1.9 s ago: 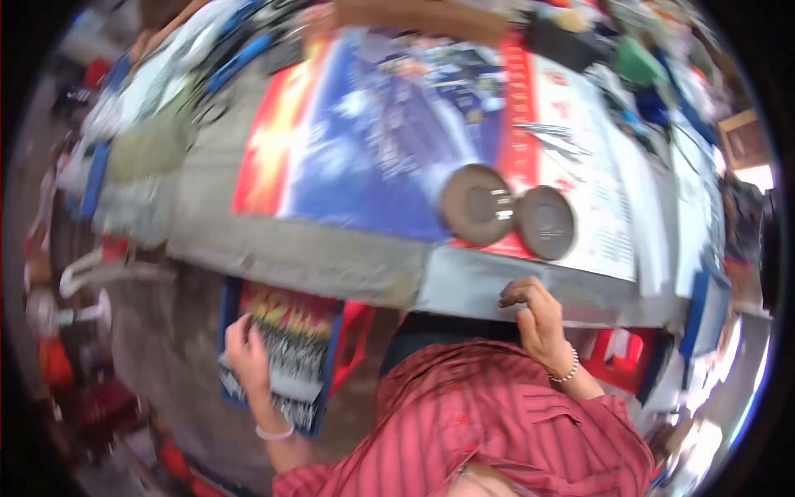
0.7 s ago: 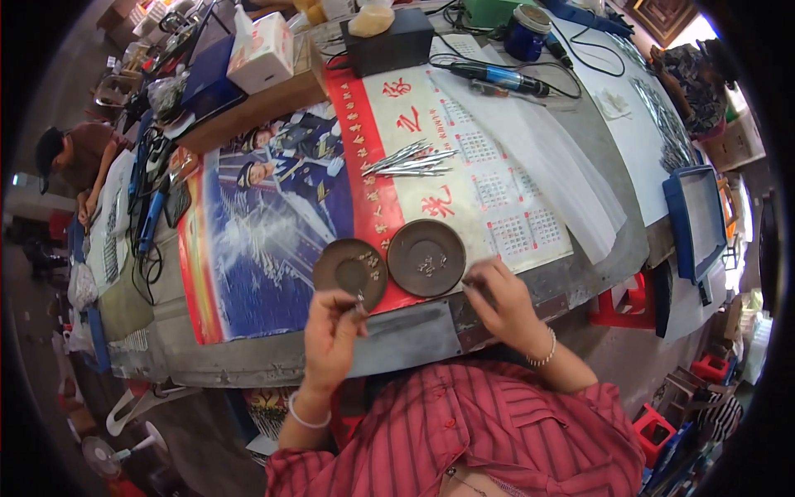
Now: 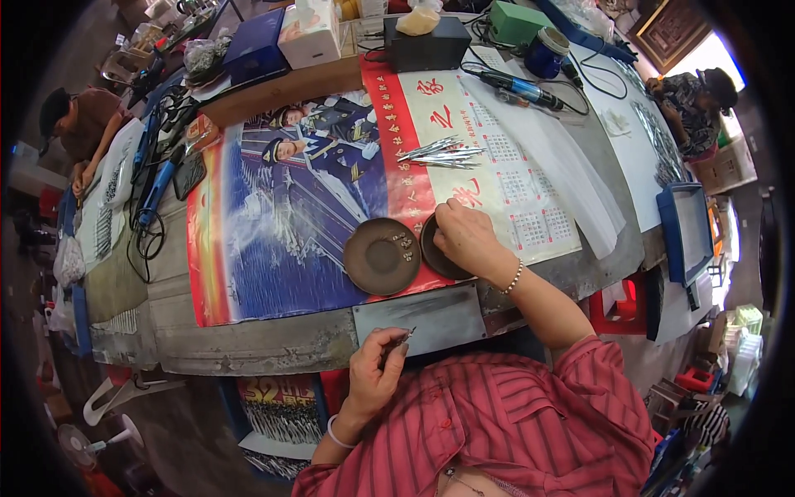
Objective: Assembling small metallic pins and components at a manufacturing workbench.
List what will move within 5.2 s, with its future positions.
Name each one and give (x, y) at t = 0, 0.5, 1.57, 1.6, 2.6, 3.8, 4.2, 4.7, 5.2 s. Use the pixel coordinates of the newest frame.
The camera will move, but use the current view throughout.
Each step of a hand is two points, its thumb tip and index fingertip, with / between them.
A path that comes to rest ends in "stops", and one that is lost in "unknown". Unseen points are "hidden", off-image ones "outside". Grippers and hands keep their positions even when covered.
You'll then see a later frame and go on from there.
slim silver metal pin: (405, 337) (413, 326) (413, 324) (414, 324) (430, 334) (391, 331) (389, 327) (399, 322) (401, 331)
tiny metal screw: hidden (466, 240) (468, 235) (472, 232) (435, 331) hidden hidden hidden hidden
small round metal nut: hidden hidden hidden hidden hidden (409, 254) (407, 279) (403, 317) (404, 328)
left hand: (403, 347)/(401, 334) (413, 338)/(411, 323) (412, 338)/(409, 321) (412, 337)/(409, 320) (422, 349)/(424, 333) (387, 337)/(388, 326) (387, 336)/(389, 321) (399, 335)/(401, 313) (409, 346)/(401, 331)
right hand: (441, 230)/(447, 223) (473, 228)/(477, 228) (469, 233)/(471, 223) (473, 232)/(475, 222) (437, 324)/(438, 325) (427, 276)/(417, 259) (427, 296)/(427, 290) (408, 332)/(412, 322) (406, 338)/(410, 325)

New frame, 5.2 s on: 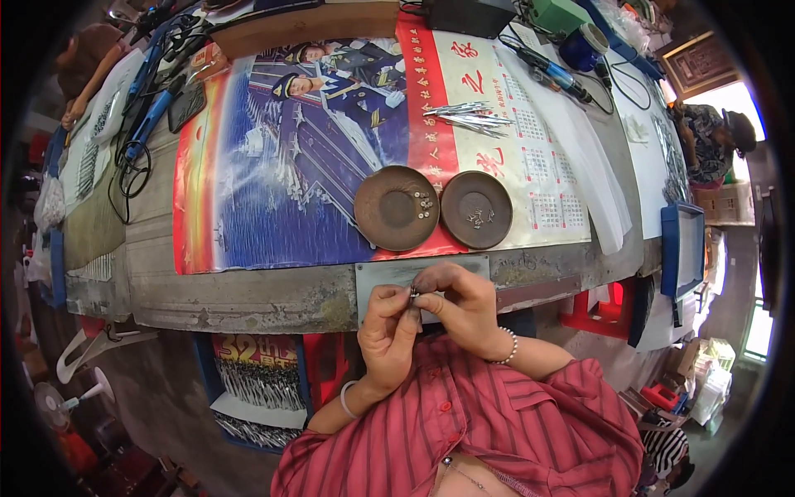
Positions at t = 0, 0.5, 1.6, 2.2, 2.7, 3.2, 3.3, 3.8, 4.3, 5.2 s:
slim silver metal pin: (411, 297) (426, 309) (447, 316) (437, 322) (460, 282) (427, 281) (417, 280) (444, 268) (438, 307) (436, 312)
small round metal nut: (415, 294) (429, 308) (452, 313) (439, 318) hidden hidden hidden hidden (441, 305) (439, 311)
left hand: (417, 315)/(413, 297) (428, 327)/(423, 313) (450, 334)/(452, 311) (432, 332)/(429, 322) (449, 291)/(462, 279) (423, 292)/(438, 277) (409, 294)/(426, 279) (436, 287)/(451, 272) (433, 323)/(436, 299) (433, 331)/(430, 311)
right hand: (416, 306)/(422, 291) (431, 314)/(435, 306) (498, 248)/(498, 240) (446, 290)/(485, 237) (524, 276)/(531, 271) (519, 274)/(525, 271) (517, 275)/(525, 273) (498, 289)/(507, 284) (439, 315)/(453, 301) (442, 319)/(451, 311)

